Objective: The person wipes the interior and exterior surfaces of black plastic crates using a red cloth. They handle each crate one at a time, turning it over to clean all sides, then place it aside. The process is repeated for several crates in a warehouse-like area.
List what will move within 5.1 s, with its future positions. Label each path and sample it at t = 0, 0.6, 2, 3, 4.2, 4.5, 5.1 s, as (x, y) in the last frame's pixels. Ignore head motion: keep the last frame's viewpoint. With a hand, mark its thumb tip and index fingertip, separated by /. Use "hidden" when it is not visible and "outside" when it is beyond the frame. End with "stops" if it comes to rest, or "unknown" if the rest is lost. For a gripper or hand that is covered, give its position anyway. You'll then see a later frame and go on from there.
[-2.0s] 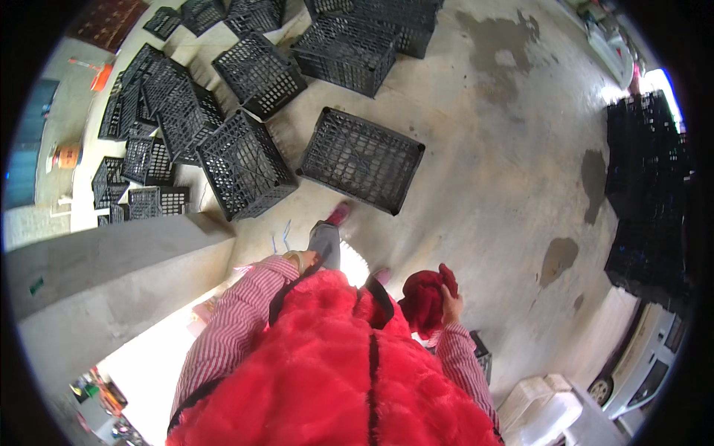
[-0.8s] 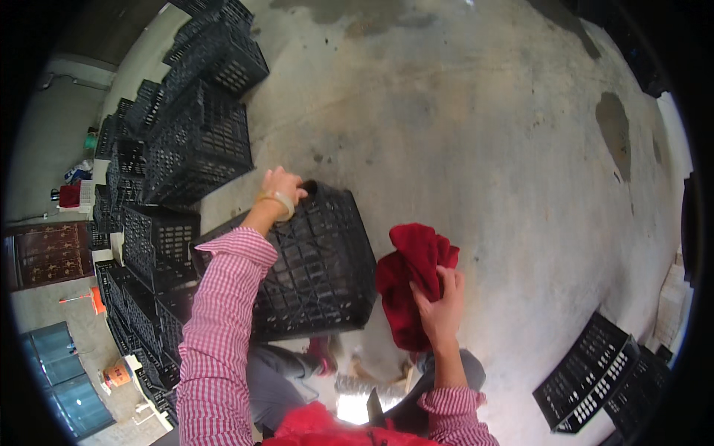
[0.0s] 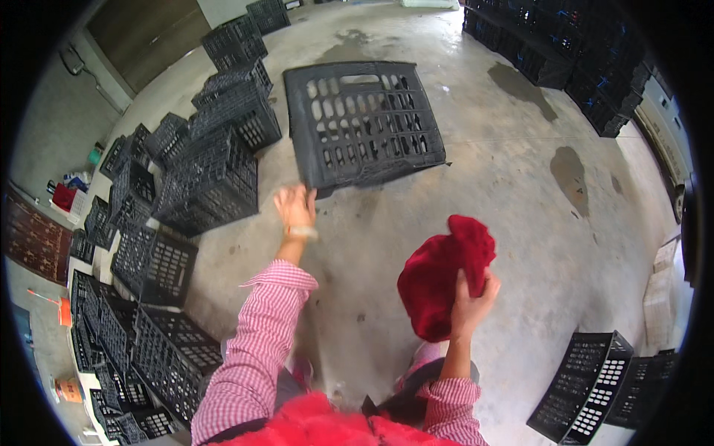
red cloth: (444, 277) (448, 312) (443, 308) (425, 317) (418, 320) (427, 316) hidden
black plastic crate: (363, 125) (375, 228) (375, 228) (375, 228) (375, 228) (375, 228) (385, 226)
black plastic crate: (176, 359) (176, 359) (188, 366) (220, 310) (212, 352) (208, 361) (198, 360)
left hand: (312, 195)/(307, 191) (246, 319)/(241, 308) (170, 349)/(172, 351) (207, 336)/(199, 330) (182, 387)/(171, 380) (186, 324)/(181, 314) (382, 284)/(358, 283)
right hand: (461, 272)/(482, 268) (472, 297)/(488, 291) (472, 291)/(485, 278) (454, 297)/(464, 289) (442, 300)/(454, 295) (461, 297)/(468, 289) unknown

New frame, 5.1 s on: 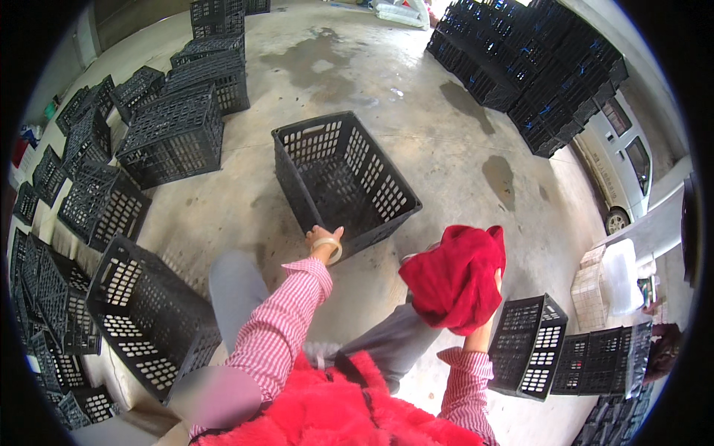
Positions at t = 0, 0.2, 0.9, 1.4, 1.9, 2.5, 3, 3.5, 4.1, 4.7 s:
red cloth: hidden hidden hidden (357, 205) (323, 224) (313, 281) (340, 232) (346, 211) (351, 229) (354, 240)
black plastic crate: (345, 182) (345, 180) (331, 217) (335, 229) (332, 218) (336, 222) (334, 232) (324, 218) (336, 222) (332, 222)
left hand: (341, 228)/(318, 230) (328, 236)/(315, 229) (270, 264)/(263, 240) (275, 269)/(265, 252) (271, 279)/(263, 274) (273, 273)/(264, 264) (271, 265)/(261, 254) (275, 272)/(270, 266) (281, 274)/(276, 264) (281, 271)/(276, 265)

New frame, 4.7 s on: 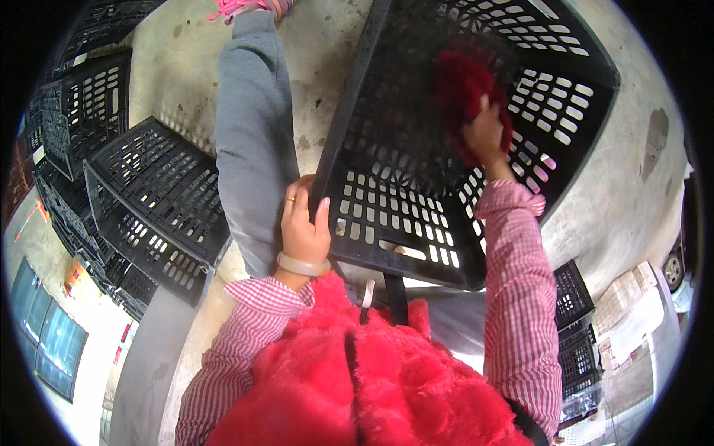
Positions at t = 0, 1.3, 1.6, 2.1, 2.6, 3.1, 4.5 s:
red cloth: (471, 103) (411, 206) (389, 216) (448, 257) (324, 169) outside (577, 53)
black plastic crate: (452, 134) (456, 148) (459, 141) (461, 123) (474, 116) (455, 121) (464, 116)
left hand: (323, 198)/(315, 179) (331, 172)/(315, 158) (308, 161)/(315, 153) (300, 153)/(311, 148) (315, 172)/(313, 150) (305, 173)/(315, 173) (323, 162)/(313, 164)
right hand: (469, 124)/(481, 95) (425, 226)/(418, 204) (378, 244)/(380, 210) (432, 286)/(435, 267) (341, 202)/(317, 180) outside (621, 83)/(623, 73)

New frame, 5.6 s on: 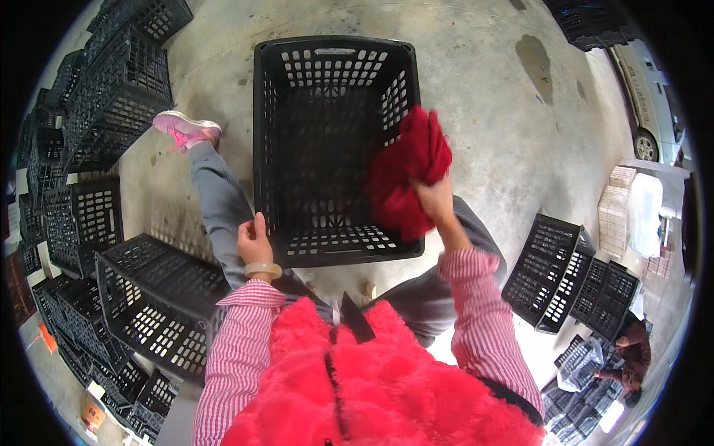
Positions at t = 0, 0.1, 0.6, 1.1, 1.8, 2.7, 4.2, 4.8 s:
red cloth: (408, 173) (411, 200) (390, 135) (292, 110) (290, 102) (292, 143) (367, 97) (341, 100)
left hand: (258, 214)/(257, 224) (259, 212)/(257, 221) (265, 213)/(259, 209) (265, 232)/(260, 227) stops
right hand: (412, 177)/(430, 157) (413, 208)/(430, 188) (389, 137)/(407, 114) (282, 120)/(288, 102) (285, 97)/(285, 91) (292, 160)/(291, 139) (369, 99)/(370, 97) (357, 97)/(353, 94)

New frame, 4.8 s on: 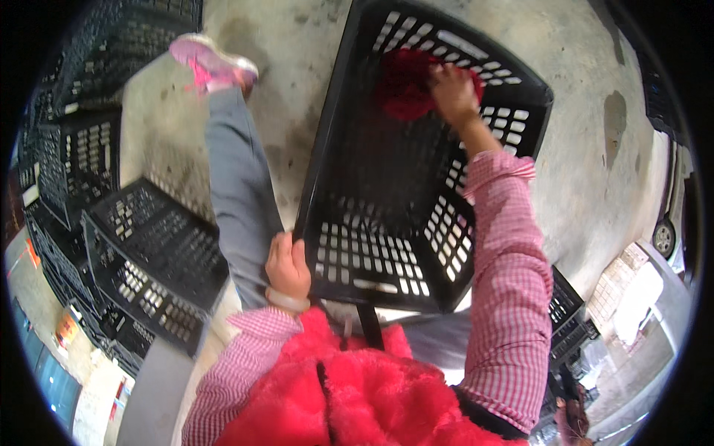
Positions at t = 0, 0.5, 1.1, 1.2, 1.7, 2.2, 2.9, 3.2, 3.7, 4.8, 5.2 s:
red cloth: (422, 85) (439, 138) (475, 95) (468, 103) (444, 193) (409, 251) (378, 154) (372, 208) (538, 198) (599, 236) (661, 119)
black plastic crate: (415, 162) (411, 172) (412, 177) (411, 178) (414, 180) (415, 169) (417, 159) (421, 175) (412, 157) (487, 232) (465, 179)
left hand: (299, 242)/(292, 233) (306, 239)/(296, 228) (305, 237)/(297, 226) (305, 236)/(297, 227) (303, 229)/(295, 219) (303, 230)/(295, 220) (303, 234)/(296, 226) (314, 228)/(301, 210) (415, 267)/(427, 246) (660, 229)/(625, 171) unknown
right hand: (443, 91)/(439, 84) (447, 171)/(447, 156) (484, 99)/(486, 95) (488, 117)/(487, 111) (478, 196)/(479, 185) (436, 267)/(434, 252) (381, 182)/(380, 160) (380, 217)/(376, 204) (556, 244)/(561, 216) (597, 254)/(593, 231) unknown

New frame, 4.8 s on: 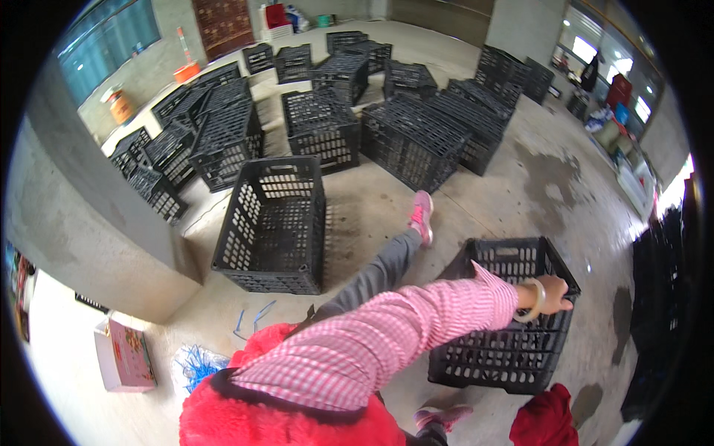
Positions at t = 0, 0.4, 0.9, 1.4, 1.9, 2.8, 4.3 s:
red cloth: (544, 420) (572, 284) (456, 324) (548, 310) (568, 298) (555, 299) (494, 348)
black plastic crate: (502, 318) (504, 293) (515, 288) (511, 291) (510, 295) (505, 298) (517, 284)
left hand: (568, 306)/(554, 298) (566, 251)/(555, 250) (553, 211)/(536, 217) (554, 212)/(536, 216) (562, 233)/(542, 236) (561, 239)/(544, 241) (559, 257)/(554, 251)
right hand: (540, 428)/(540, 422) (569, 313)/(590, 296) (440, 343)/(460, 324) (531, 322)/(555, 310) (567, 310)/(587, 301) (550, 313)/(570, 304) (505, 366)/(516, 346)

